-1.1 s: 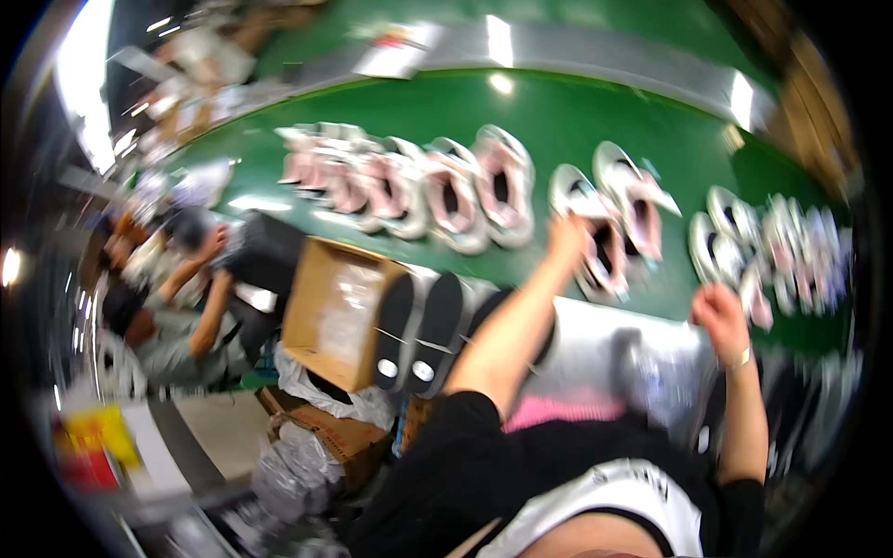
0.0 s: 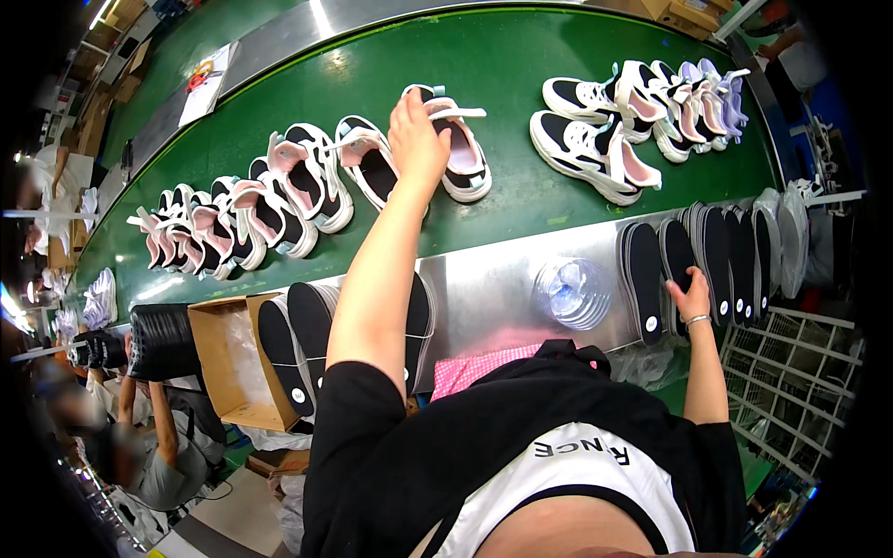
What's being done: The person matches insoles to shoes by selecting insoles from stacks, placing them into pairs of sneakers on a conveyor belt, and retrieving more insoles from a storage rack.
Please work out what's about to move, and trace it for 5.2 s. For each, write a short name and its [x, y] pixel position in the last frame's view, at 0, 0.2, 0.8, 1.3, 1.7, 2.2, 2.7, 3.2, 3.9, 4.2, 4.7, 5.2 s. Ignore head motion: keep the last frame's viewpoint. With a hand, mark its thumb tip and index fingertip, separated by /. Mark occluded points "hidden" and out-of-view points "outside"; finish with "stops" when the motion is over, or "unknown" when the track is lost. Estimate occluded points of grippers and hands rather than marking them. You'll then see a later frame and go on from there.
black and white sneaker with pink lining: [455, 146] [468, 148] [497, 175] [497, 176] [492, 175] [490, 174] [500, 169] [490, 170] [438, 161] [427, 160] stops
black and white sneaker with pink lining: [589, 156] [589, 156] [589, 156] [589, 156] [589, 156] [589, 156] [589, 156] [589, 156] [589, 156] [566, 153] [545, 163] [543, 173]
black and white sneaker with pink lining: [596, 103] [596, 103] [596, 103] [596, 103] [596, 103] [596, 103] [596, 103] [596, 103] [583, 104] [592, 113] [595, 138] [595, 138]
black insole: [678, 268] [684, 265] [513, 171] [515, 179] [507, 175] [508, 175] [508, 176] [509, 176] [444, 162] [434, 164] stops
left hand: [445, 127]/[415, 89] [461, 120]/[452, 106] [484, 139]/[478, 141] [484, 141]/[474, 147] [483, 149]/[471, 150] [492, 153]/[482, 154] [487, 145]/[480, 149] [490, 151]/[485, 149] [415, 126]/[404, 114] [558, 195]/[543, 175] [569, 148]/[546, 118] [562, 138]/[547, 126]
right hand: [674, 285]/[691, 269] [682, 288]/[700, 274] [529, 194]/[537, 191] [543, 203]/[546, 198] [514, 198]/[515, 196] [509, 193]/[501, 171] [545, 214]/[549, 204] [524, 215]/[515, 201] [616, 143]/[618, 136] [605, 134]/[600, 118] [662, 250]/[671, 237] [659, 287]/[684, 274]

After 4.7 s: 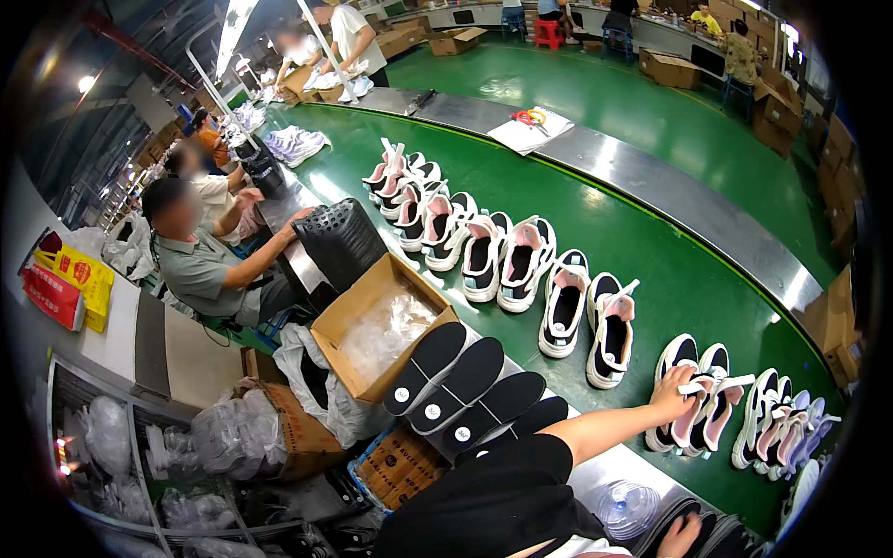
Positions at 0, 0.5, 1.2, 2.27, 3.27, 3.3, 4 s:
black insole: [679, 526] [671, 533] [677, 417] [668, 403] [668, 406] [668, 407] [653, 393]
left hand: [689, 397]/[693, 365] [691, 387]/[689, 371] [677, 397]/[691, 376] [666, 396]/[678, 371] [669, 387]/[677, 371] [669, 388]/[678, 371] [643, 407]/[650, 375]
right hand: [678, 514]/[692, 510] [653, 537]/[675, 542] [678, 448]/[678, 446] [660, 410]/[659, 414] [646, 445]/[646, 442] [647, 443]/[648, 439] [771, 510]/[775, 508]

